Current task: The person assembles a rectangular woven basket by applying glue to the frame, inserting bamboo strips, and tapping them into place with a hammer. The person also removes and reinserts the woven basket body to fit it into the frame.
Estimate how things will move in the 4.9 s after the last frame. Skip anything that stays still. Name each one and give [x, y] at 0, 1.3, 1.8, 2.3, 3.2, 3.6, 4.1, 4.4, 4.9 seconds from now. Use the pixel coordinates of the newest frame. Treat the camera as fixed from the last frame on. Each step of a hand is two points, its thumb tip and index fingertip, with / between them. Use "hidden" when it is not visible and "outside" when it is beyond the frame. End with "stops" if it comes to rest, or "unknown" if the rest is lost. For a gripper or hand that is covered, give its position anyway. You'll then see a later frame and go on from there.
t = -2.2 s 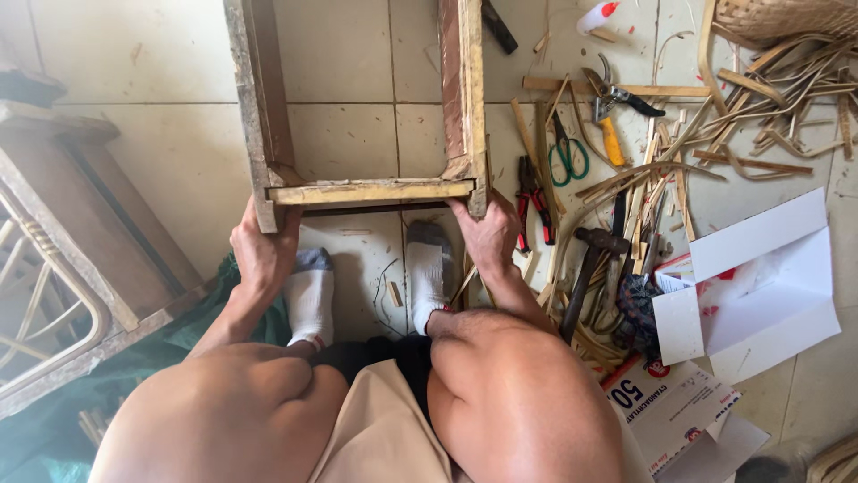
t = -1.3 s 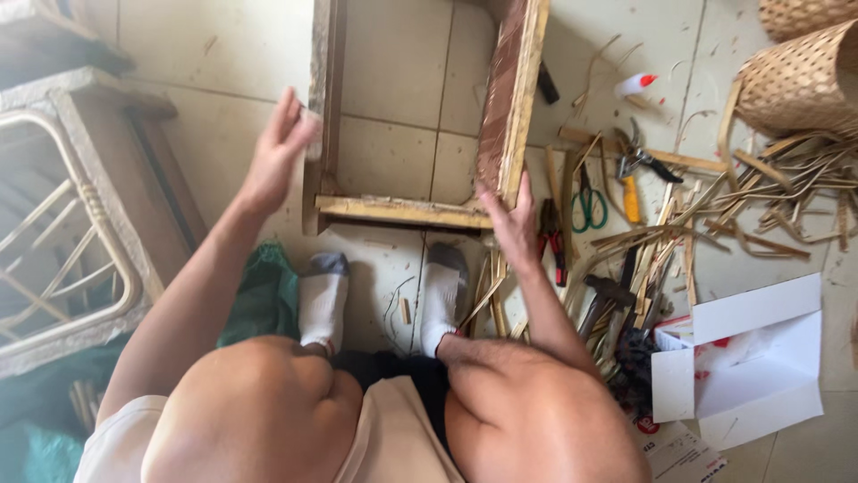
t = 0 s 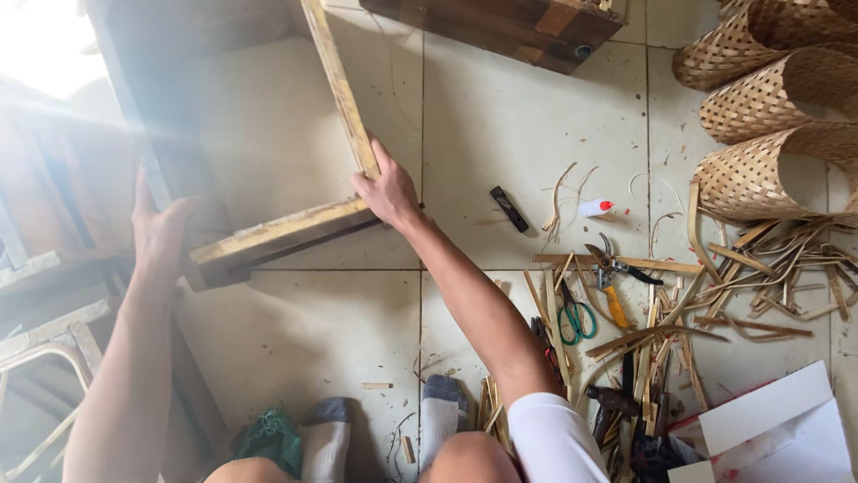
empty wooden mold frame: [228, 127] [272, 65] [246, 71] [221, 53] [309, 111] stops
wooden mold frame with woven basket and bamboo braces: [496, 30] [496, 30] [496, 30] [498, 80] [500, 141] [487, 109] [503, 126] [498, 141] [476, 162]
short black knife: [508, 209] [508, 209] [508, 209] [508, 209] [508, 209] [500, 233] [649, 243] [624, 232] [624, 232]
right hand: [360, 179]/[369, 137] [328, 114]/[346, 83] [498, 55]/[530, 18] unknown

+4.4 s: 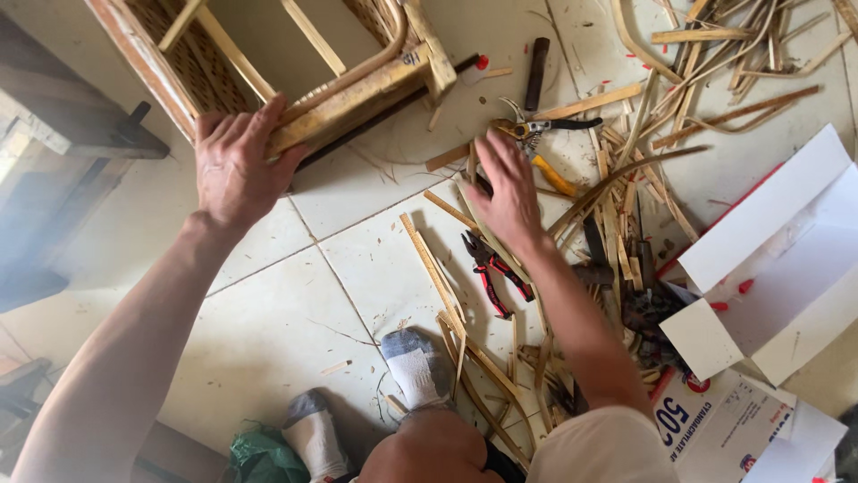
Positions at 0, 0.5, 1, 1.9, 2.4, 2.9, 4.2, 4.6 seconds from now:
wooden mold frame with woven basket and bamboo braces: [275, 60] [254, 110] [266, 147] [241, 278] [215, 326] [231, 338] [180, 346] [172, 342]
hammer with dark handle: [594, 282] [594, 282] [594, 282] [594, 282] [595, 342] [467, 395] [222, 376] [149, 311]
bunch of loose bamboo strips: [438, 284] [438, 284] [438, 284] [442, 371] [466, 454] stops
left hand: [310, 147]/[284, 93] [281, 221]/[261, 173] [272, 274]/[253, 230] [273, 387]/[249, 358] [288, 432]/[274, 409] [266, 437]/[266, 423] [154, 409]/[186, 361] [181, 406]/[176, 365]
right hand: [468, 180]/[486, 141] [433, 197]/[443, 172] [402, 232]/[423, 203] [444, 353]/[455, 341] [581, 347]/[601, 334] [474, 439]/[471, 417] [204, 423]/[182, 391] [111, 379]/[83, 344]

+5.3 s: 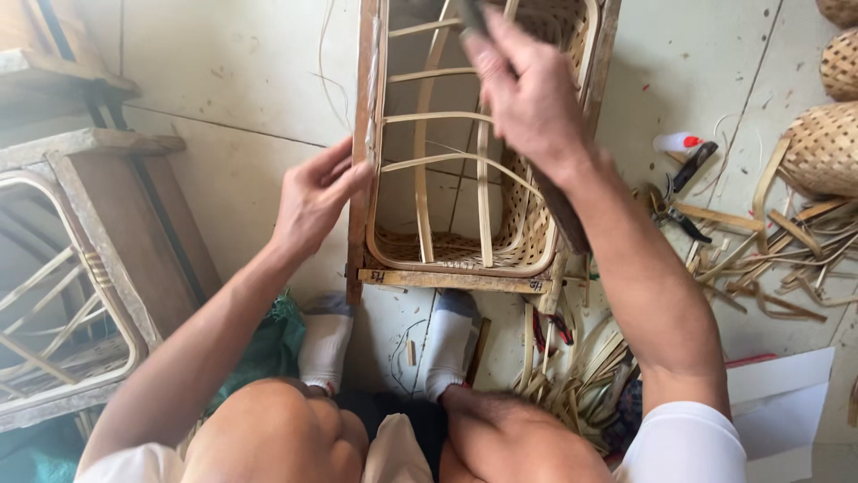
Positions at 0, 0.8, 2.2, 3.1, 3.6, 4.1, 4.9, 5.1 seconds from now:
wooden mold frame with woven basket and bamboo braces: [469, 141] [485, 111] [484, 99] [486, 128] [479, 153] [485, 156] [485, 168] [483, 181]
hammer with dark handle: [503, 81] [603, 21] [678, 79] [656, 126] [631, 224] [619, 241] [619, 259] [577, 310]
left hand: [370, 166]/[360, 129] [388, 126]/[375, 89] [390, 263]/[440, 240] [399, 270]/[443, 246] [415, 281]/[434, 236] [410, 256]/[417, 207] [386, 188]/[378, 148] [386, 196]/[378, 151]
right hand: [477, 43]/[471, 1] outside [661, 24]/[657, 4] [642, 145]/[651, 115] [619, 246]/[627, 214] [608, 263]/[622, 229] [613, 280]/[613, 249] [577, 336]/[588, 304]

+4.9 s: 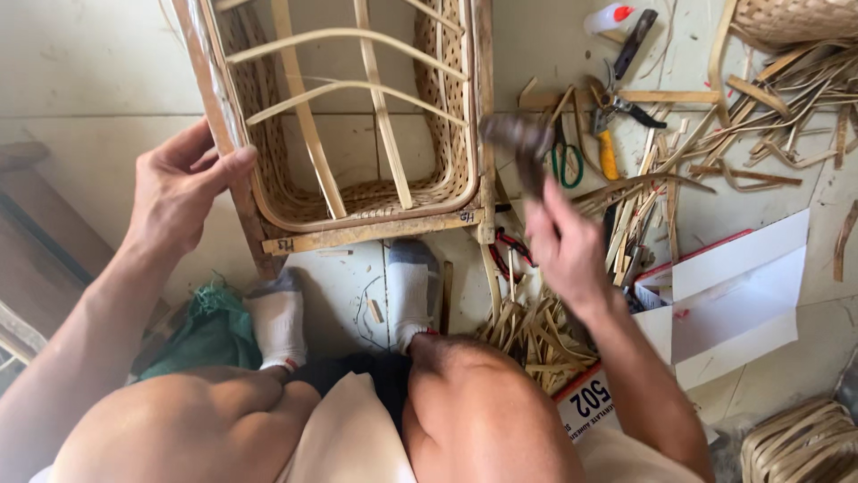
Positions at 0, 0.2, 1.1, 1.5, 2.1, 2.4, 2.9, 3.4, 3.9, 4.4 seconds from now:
wooden mold frame with woven basket and bamboo braces: [349, 107] [348, 124] [334, 95] [334, 95] [334, 95] [327, 52] [340, 57] [336, 61] [336, 67] [304, 69]
hammer with dark handle: [531, 174] [505, 242] [313, 275] [250, 183] [407, 89] outside [523, 106] outside outside [586, 210]
left hand: [244, 161]/[231, 117] [247, 171]/[231, 120] [159, 165]/[238, 154] [160, 172]/[238, 163] [301, 259]/[291, 218] [312, 263]/[323, 222] [297, 267]/[339, 228] [228, 187]/[198, 136] [240, 152]/[221, 109] [154, 139]/[165, 119]
right hand: [532, 199]/[526, 164] [512, 269]/[518, 232] [354, 291]/[331, 245] [302, 212]/[278, 163] [432, 142]/[418, 142] outside [524, 138]/[527, 95] outside outside [580, 221]/[592, 203]

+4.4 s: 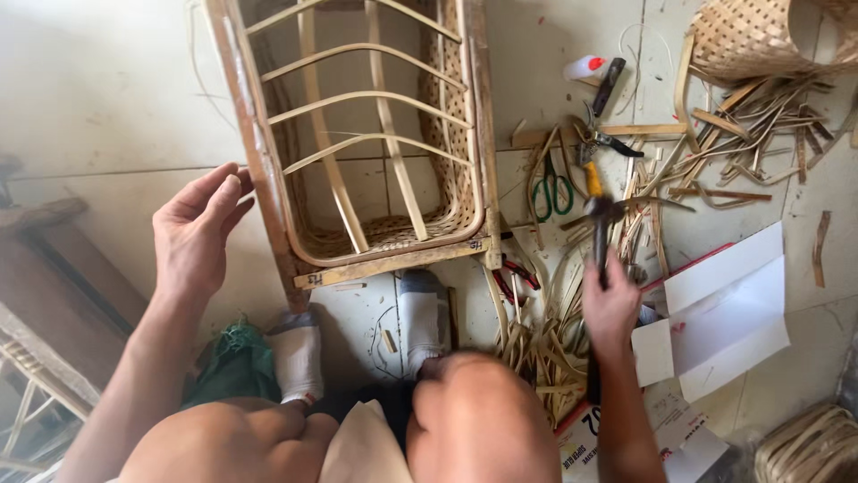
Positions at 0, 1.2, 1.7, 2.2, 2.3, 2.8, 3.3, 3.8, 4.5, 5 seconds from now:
wooden mold frame with woven basket and bamboo braces: [365, 127] [377, 126] [366, 113] [371, 130] [390, 132] [418, 160] [421, 164] [422, 163] [419, 168] [407, 168]
hammer with dark handle: [601, 255] [564, 339] stops
white glue bottle with red cap: [583, 68] [583, 68] [647, 85] outside outside outside outside outside outside outside
left hand: [237, 180]/[245, 163] [295, 194]/[288, 160] [267, 169]/[257, 146] outside outside [304, 87]/[229, 23] [307, 90]/[245, 28] [308, 92]/[242, 29] [305, 95]/[240, 27] [299, 95]/[238, 27]
right hand: [593, 265]/[603, 250] [625, 201]/[645, 189] [599, 89]/[614, 90] [650, 6]/outside [595, 15]/outside [404, 51]/outside [395, 47]/outside [396, 39]/[392, 7] [439, 33]/outside [458, 32]/[453, 1]

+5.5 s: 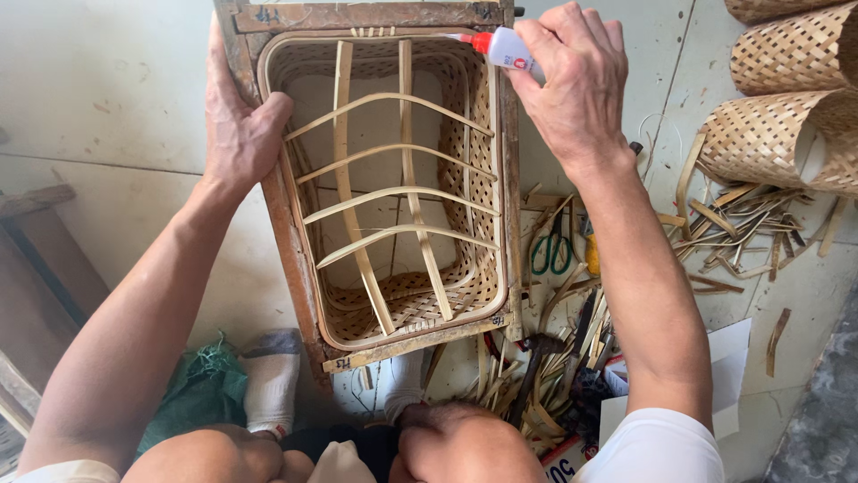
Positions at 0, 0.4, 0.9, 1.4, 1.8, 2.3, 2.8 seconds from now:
wooden mold frame with woven basket and bamboo braces: [389, 185] [381, 186] [376, 186] [374, 176] [372, 182] [372, 180] [364, 183]
white glue bottle with red cap: [507, 48] [496, 46] [537, 54] [518, 130] [515, 132] [518, 183] [511, 200]
left hand: [272, 104]/[215, 15] [271, 110]/[217, 18] [267, 107]/[220, 14] [259, 104]/[221, 7] [257, 104]/[224, 11] [252, 105]/[219, 19] [245, 109]/[230, 50]
right hand: [510, 65]/[520, 38] [509, 60]/[515, 41] [549, 68]/[557, 56] [525, 134]/[516, 147] [524, 128]/[509, 141] [528, 184]/[512, 191] [521, 198]/[507, 207]

